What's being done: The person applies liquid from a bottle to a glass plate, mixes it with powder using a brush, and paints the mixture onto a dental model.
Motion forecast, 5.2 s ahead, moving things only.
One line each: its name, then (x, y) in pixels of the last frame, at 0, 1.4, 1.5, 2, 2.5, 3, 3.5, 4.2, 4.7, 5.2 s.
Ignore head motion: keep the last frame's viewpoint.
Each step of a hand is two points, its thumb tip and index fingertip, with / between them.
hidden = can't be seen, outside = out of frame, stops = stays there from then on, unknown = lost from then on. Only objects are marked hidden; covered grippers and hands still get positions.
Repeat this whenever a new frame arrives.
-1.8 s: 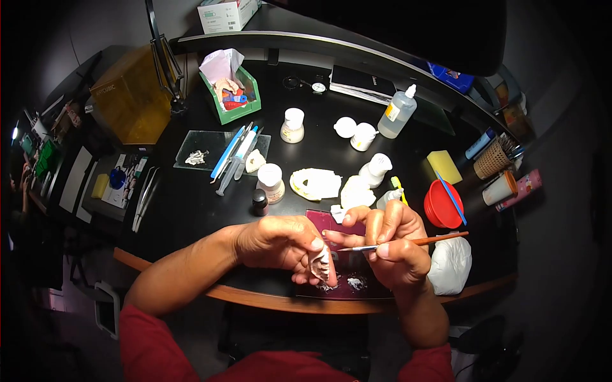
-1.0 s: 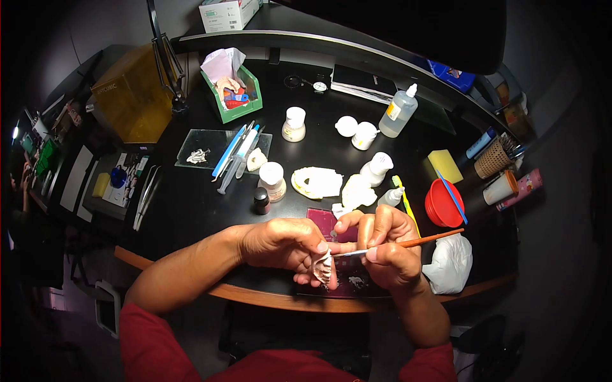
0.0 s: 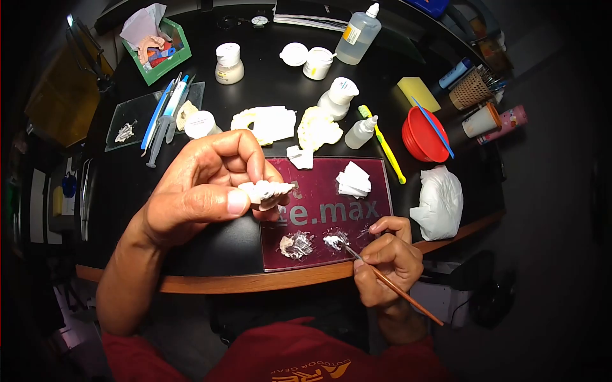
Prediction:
white dental bridge model: (266, 193) (248, 174) (251, 176) (264, 185) (281, 214) (301, 177) (290, 171) (288, 174) (291, 176) (293, 180)
fine brush with wooden handle: (390, 283) (388, 252) (375, 271) (392, 223) (373, 247) (378, 245) (410, 262) (390, 285) stops
small folded white tissue: (354, 180) (344, 220) (331, 243) (350, 184) stops
left hand: (231, 202)/(258, 176) (219, 188)/(242, 163) (220, 192)/(243, 166) (238, 192)/(245, 174) (248, 212)/(264, 189) (288, 201)/(288, 168) (273, 178)/(274, 152) (269, 179)/(271, 151) (276, 187)/(274, 160) (279, 190)/(279, 165)
right hand: (358, 263)/(374, 265) (356, 231)/(361, 229) (347, 249)/(350, 249) (363, 195)/(374, 195) (298, 228)/(328, 218) (311, 217)/(341, 213) (397, 246)/(393, 231) (360, 266)/(365, 262) stops

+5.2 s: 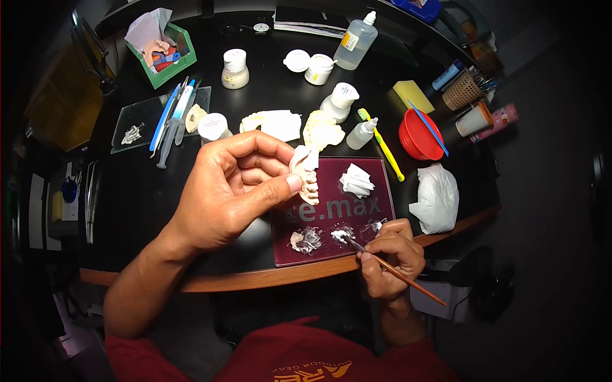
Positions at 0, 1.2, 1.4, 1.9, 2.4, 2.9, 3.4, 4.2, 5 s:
white dental bridge model: (307, 176) (316, 193) (315, 193) (313, 196) (314, 196) (315, 198) (316, 197) (304, 175) (304, 175)
fine brush with wooden handle: (394, 271) (430, 205) (425, 209) (417, 216) (417, 219) (420, 218) (421, 219) (493, 193) (424, 173)
left hand: (296, 184)/(293, 162) (303, 198)/(317, 177) (302, 197)/(315, 177) (302, 198)/(317, 179) (301, 197)/(317, 179) (302, 203)/(316, 180) (302, 202)/(314, 180) (293, 179)/(296, 163) (292, 181)/(300, 165)
right hand: (364, 257)/(369, 252) (380, 196)/(389, 193) (373, 197)/(382, 194) (363, 203)/(377, 204) (365, 204)/(377, 204) (366, 206)/(379, 203) (367, 206)/(380, 203) (465, 178)/(469, 179) (377, 171)/(378, 157)

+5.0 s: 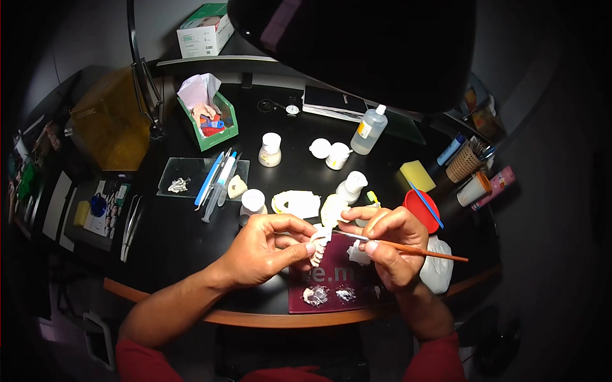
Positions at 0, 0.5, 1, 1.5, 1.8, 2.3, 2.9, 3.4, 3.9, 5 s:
white dental bridge model: (319, 245) (322, 253) (326, 255) (333, 258) (331, 257) (328, 255) (325, 252) (322, 256) stops
fine brush with wooden handle: (402, 246) (396, 256) (396, 256) hidden hidden hidden (396, 258) stops
left hand: (311, 249)/(317, 238) (314, 254)/(320, 242) (319, 256)/(323, 246) (330, 260)/(327, 244) (342, 248)/(340, 207) (329, 257)/(326, 243) (316, 258)/(323, 236) (315, 261)/(322, 243) stops
right hand: (368, 246)/(369, 236) (365, 249)/(370, 248) (366, 250)/(373, 247) (334, 236)/(341, 226) (306, 227)/(313, 216) (320, 234)/(328, 224) (369, 258)/(377, 247) (365, 255)/(371, 255) stops

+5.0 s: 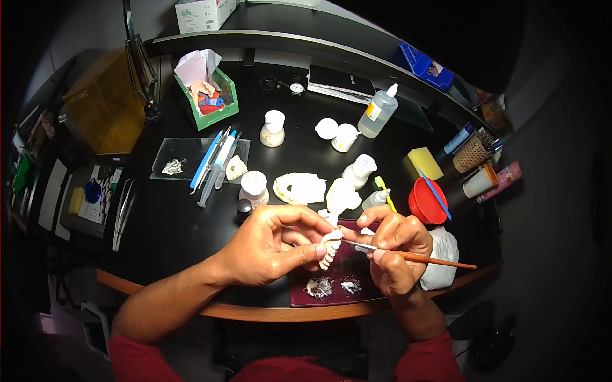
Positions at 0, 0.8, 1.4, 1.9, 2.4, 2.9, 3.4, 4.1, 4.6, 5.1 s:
white dental bridge model: (330, 248) (330, 248) (330, 251) (329, 249) (324, 235) (325, 240) (326, 241) (327, 247) stops
fine brush with wooden handle: (409, 256) (408, 258) (406, 244) (417, 243) (397, 316) (391, 316) (390, 317) (413, 286) (403, 267) (400, 271)
left hand: (322, 251)/(330, 231) (322, 252)/(331, 233) (323, 251)/(330, 233) (321, 252)/(328, 228) (316, 239)/(324, 216) (317, 243)/(325, 218) (319, 246)/(327, 222) (318, 252)/(330, 230) (319, 249)/(334, 231) (321, 251)/(335, 233)
right hand: (376, 248)/(384, 249) (377, 249)/(385, 251) (379, 244)/(387, 240) (392, 240)/(400, 235) (374, 302)/(382, 302) (366, 302)/(373, 301) (366, 302)/(373, 301) (383, 280)/(392, 275) (370, 257)/(374, 253) (365, 259)/(368, 255)

